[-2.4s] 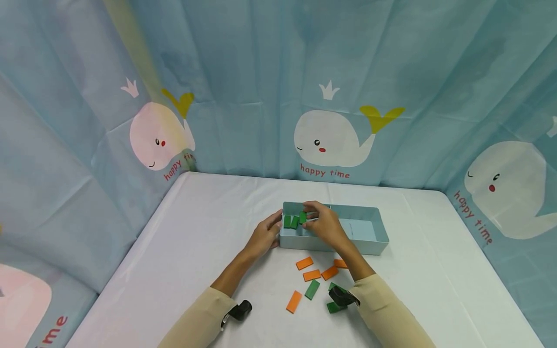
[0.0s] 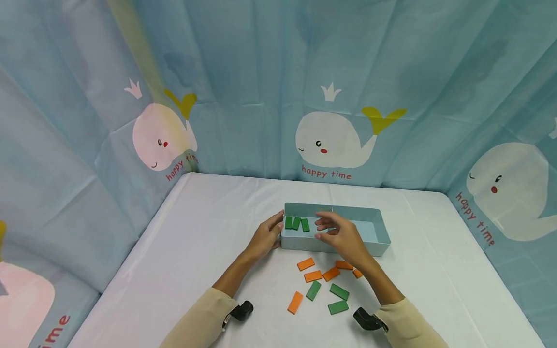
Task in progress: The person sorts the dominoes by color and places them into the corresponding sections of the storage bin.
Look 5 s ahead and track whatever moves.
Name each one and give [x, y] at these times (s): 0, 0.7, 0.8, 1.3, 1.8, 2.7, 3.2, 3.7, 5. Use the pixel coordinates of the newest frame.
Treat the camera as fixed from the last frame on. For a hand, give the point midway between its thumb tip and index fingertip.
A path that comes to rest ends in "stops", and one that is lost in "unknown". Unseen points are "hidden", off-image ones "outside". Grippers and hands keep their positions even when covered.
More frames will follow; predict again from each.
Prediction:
green domino: [339, 291] [339, 291] [339, 291] [339, 291] [339, 291] [341, 292] [339, 291] [338, 287] [324, 252]
right hand: [310, 226] [314, 246] [315, 251] [319, 267] [325, 279] [334, 292] [331, 291] [330, 286] [318, 249]

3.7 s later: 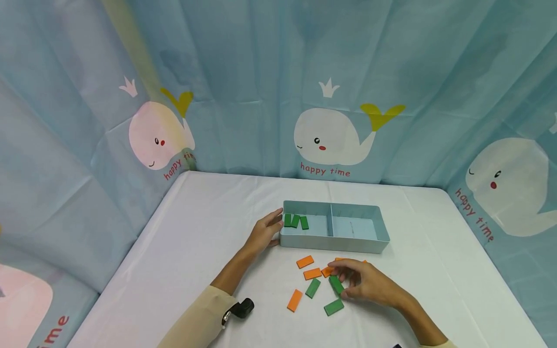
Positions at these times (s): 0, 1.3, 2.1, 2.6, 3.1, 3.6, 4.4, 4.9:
green domino: [337, 285] [323, 250] [312, 237] [306, 228] [304, 225] [301, 223] [294, 225] [290, 228]
right hand: [329, 284] [317, 247] [305, 235] [300, 226] [299, 221] [294, 218] [287, 223] [285, 226]

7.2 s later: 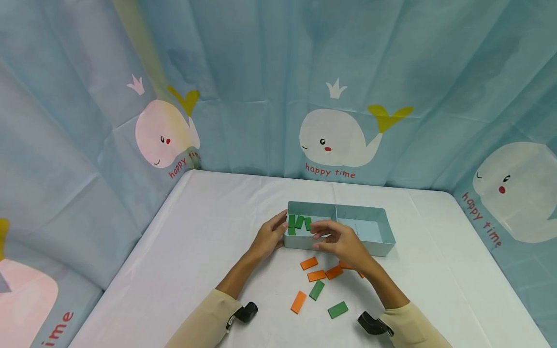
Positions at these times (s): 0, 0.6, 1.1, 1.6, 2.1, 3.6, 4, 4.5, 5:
green domino: [338, 309] [338, 309] [338, 309] [338, 309] [338, 309] [329, 305] [329, 305] [329, 303] [328, 300]
right hand: [306, 238] [312, 252] [318, 266] [329, 278] [334, 291] [322, 300] stops

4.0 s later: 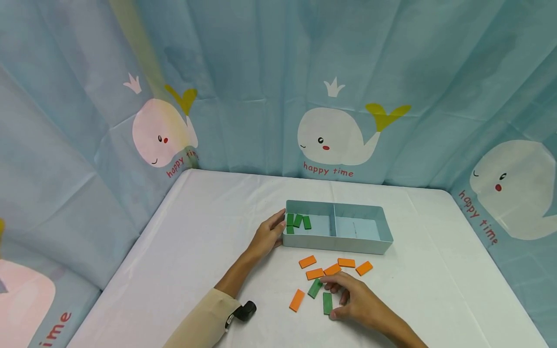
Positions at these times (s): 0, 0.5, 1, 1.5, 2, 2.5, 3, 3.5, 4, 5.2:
green domino: [327, 304] [328, 302] [327, 298] [326, 277] [325, 258] [325, 242] [322, 232] [318, 225] [313, 223] [302, 223]
right hand: [318, 302] [318, 302] [318, 297] [321, 277] [323, 257] [322, 241] [319, 231] [315, 223] [309, 220] [297, 221]

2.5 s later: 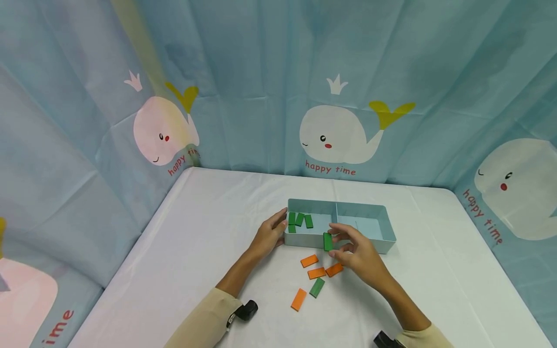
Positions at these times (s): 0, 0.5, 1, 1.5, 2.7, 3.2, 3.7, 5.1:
green domino: [327, 242] [324, 231] [320, 225] [315, 222] [304, 222] [301, 226] stops
right hand: [324, 241] [322, 230] [317, 223] [311, 219] [298, 220] [295, 223] [295, 222] [311, 228]

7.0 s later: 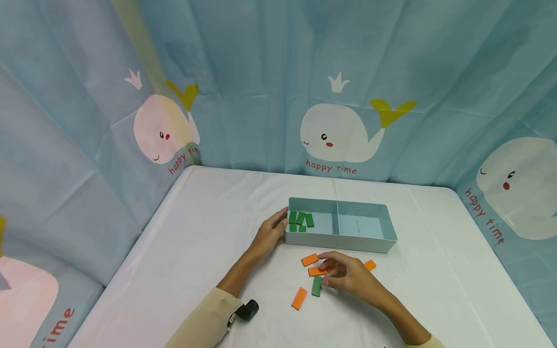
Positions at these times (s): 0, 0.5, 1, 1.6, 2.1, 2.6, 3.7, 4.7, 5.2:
green domino: [317, 286] [316, 285] [316, 287] [316, 287] [316, 286] [317, 278] [323, 241] [320, 220] [317, 217]
right hand: [314, 272] [310, 278] [309, 284] [309, 289] [309, 287] [311, 276] [319, 240] [316, 220] [314, 215]

